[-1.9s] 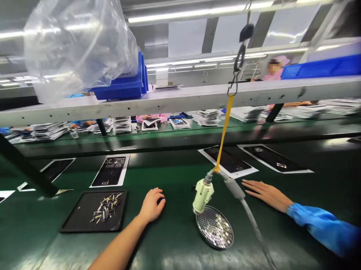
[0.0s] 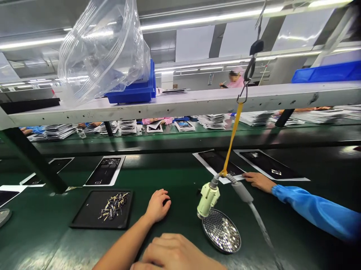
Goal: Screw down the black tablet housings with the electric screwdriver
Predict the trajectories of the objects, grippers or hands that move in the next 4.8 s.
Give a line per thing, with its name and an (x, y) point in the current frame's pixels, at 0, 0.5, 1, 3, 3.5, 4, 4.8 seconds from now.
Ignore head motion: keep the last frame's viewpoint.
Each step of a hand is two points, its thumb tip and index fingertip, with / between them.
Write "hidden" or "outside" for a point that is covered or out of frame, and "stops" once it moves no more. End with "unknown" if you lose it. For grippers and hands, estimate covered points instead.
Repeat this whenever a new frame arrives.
left hand: (169, 202)/(171, 200) (168, 201)/(170, 200) (168, 201)/(170, 200) (168, 198)/(168, 197) stops
right hand: (247, 182)/(234, 191) (255, 183)/(250, 180) (278, 195)/(271, 186) unknown

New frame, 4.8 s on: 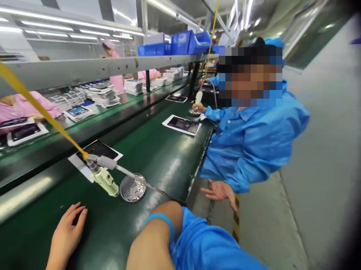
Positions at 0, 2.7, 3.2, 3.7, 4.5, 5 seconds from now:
black tablet housing on white sheet: (97, 155) (97, 155) (97, 155) (58, 183) (44, 193) (37, 197)
left hand: (86, 211)/(86, 211) (89, 213)/(91, 210) (91, 212)/(92, 209) (72, 200)/(74, 199) (62, 211)/(63, 214) (57, 212)/(62, 211)

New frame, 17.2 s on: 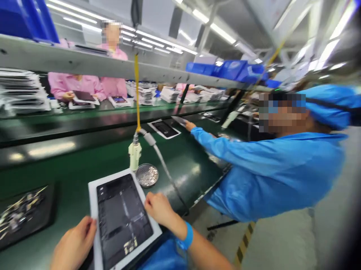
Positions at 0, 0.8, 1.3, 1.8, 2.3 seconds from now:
right hand: (148, 203)/(147, 205) (148, 202)/(151, 207) (147, 202)/(158, 209) stops

